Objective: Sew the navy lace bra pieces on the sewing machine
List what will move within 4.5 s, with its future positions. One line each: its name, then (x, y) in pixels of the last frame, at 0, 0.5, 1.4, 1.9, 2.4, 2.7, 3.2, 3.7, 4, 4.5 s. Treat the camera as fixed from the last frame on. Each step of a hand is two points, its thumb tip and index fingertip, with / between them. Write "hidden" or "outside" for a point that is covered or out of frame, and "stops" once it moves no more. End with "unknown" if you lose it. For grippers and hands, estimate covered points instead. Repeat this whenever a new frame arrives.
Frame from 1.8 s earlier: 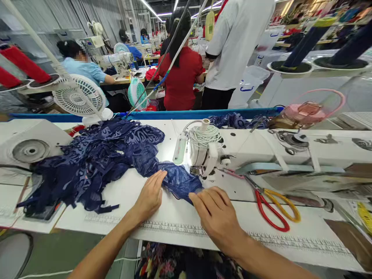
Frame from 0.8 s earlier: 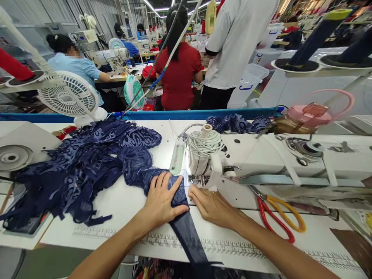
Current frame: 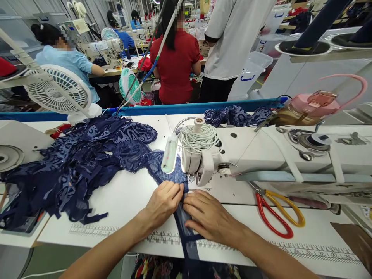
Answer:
navy lace bra: (158, 164) (156, 164) (158, 160) (153, 162) (153, 177) (153, 183) (102, 229) outside (185, 233) (185, 234)
left hand: (181, 195)/(184, 191) (174, 189)/(185, 183) (172, 183)/(183, 178) (165, 187)/(179, 178) (145, 182)/(141, 187) (142, 195)/(135, 196) (101, 271)/(104, 236) outside/(155, 266) (153, 221)/(155, 221) (147, 209)/(149, 209)
right hand: (186, 221)/(183, 211) (190, 191)/(184, 179) (189, 202)/(184, 191) (187, 204)/(181, 196) (188, 203)/(182, 201) (187, 205)/(182, 205) (179, 240)/(165, 222) unknown

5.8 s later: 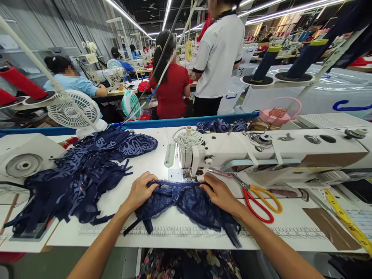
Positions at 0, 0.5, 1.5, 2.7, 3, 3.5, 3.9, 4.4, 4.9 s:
navy lace bra: (179, 197) (180, 198) (183, 191) (182, 196) (181, 196) (183, 194) (183, 192) (186, 194) (160, 227)
left hand: (157, 183)/(158, 184) (159, 186)/(158, 186) (184, 225)/(184, 205) (204, 241)/(193, 206) (204, 239)/(193, 206) (199, 226)/(191, 202) (192, 216)/(187, 199) (176, 188)/(177, 189) (157, 202)/(160, 204)
right hand: (202, 184)/(201, 186) (203, 184)/(201, 183) (199, 209)/(186, 203) (182, 187)/(186, 188) (184, 187)/(187, 187) (191, 190)/(188, 192) (193, 195)/(189, 194) (195, 193)/(197, 194) (174, 204)/(164, 201)

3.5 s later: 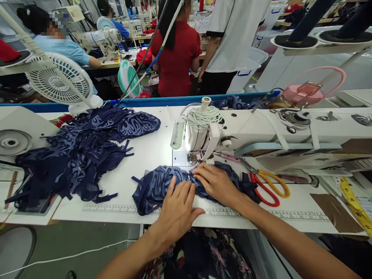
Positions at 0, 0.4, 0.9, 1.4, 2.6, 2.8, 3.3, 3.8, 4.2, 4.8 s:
navy lace bra: (189, 177) (189, 175) (192, 178) (166, 210) (106, 204) (145, 193) (164, 192) (160, 186) (165, 181) (166, 180)
left hand: (205, 209)/(197, 185) (198, 199)/(193, 182) (181, 172)/(182, 172) (162, 185)/(166, 188) unknown
right hand: (197, 174)/(193, 175) (200, 179)/(194, 178) (203, 177)/(205, 178) (181, 189)/(170, 185) (120, 187)/(124, 189) (155, 175)/(159, 182) (191, 179)/(192, 183) (202, 166)/(193, 165) (202, 173)/(195, 172) (204, 173)/(199, 175)

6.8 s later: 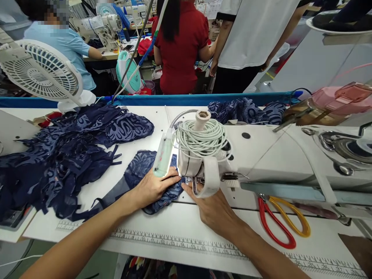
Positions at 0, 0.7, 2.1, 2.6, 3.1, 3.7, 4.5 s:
navy lace bra: (148, 178) (149, 173) outside (181, 213) (179, 206) (176, 206) (182, 203)
left hand: (169, 183)/(182, 180) (167, 178)/(180, 177) outside (170, 261)/(173, 232) (186, 259)/(182, 219) (192, 264)/(190, 226) (177, 189)/(177, 191)
right hand: (206, 199)/(183, 184) (204, 193)/(188, 187) outside (211, 247)/(193, 231) (189, 210)/(187, 208) (184, 193)/(182, 189) (186, 190)/(183, 191)

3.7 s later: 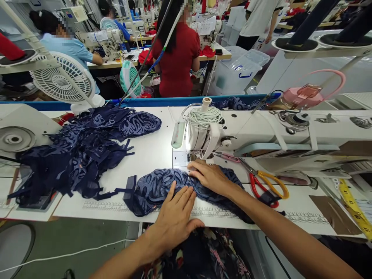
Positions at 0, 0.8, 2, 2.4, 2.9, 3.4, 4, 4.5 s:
navy lace bra: (186, 181) (190, 180) (193, 179) (196, 180) (194, 183) (193, 183) (199, 189) (200, 190)
small pink thread snips: (229, 157) (229, 157) (226, 156) (217, 175) (212, 178) (214, 187) (217, 178) (218, 176)
left hand: (203, 219)/(198, 194) (186, 170)/(186, 172) (188, 170)/(182, 164) (192, 176)/(187, 178) (193, 175)/(184, 176) (193, 174)/(186, 174) (201, 183)/(192, 178) (199, 183)/(189, 179)
right hand: (191, 172)/(189, 170) (193, 169)/(190, 171) (225, 157)/(225, 157) (210, 174)/(208, 169) (201, 176)/(200, 178) (199, 183)/(198, 187) (201, 176)/(200, 182) (206, 173)/(209, 181)

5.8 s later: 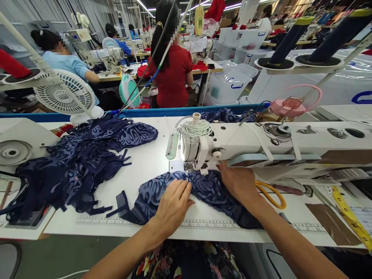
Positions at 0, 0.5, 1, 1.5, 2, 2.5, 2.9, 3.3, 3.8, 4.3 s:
navy lace bra: (191, 183) (191, 185) (191, 186) (191, 188) (188, 189) (189, 187) (189, 188) (187, 185) (172, 200) (181, 214)
left hand: (192, 198)/(194, 184) (195, 206)/(191, 183) (194, 199)/(189, 182) (187, 182)/(186, 176) (185, 181)/(186, 183) (187, 178)/(187, 180) (187, 179)/(187, 181) (182, 178)/(182, 181) (182, 175)/(184, 178) (186, 190)/(184, 182)
right hand: (219, 166)/(221, 165) (199, 190)/(192, 180) (198, 190)/(193, 180) (198, 180)/(194, 180) (193, 180)/(190, 181) (192, 177)/(190, 178) (193, 177)/(190, 178) (197, 179)/(197, 179) (173, 209)/(164, 198) (189, 185)/(189, 192)

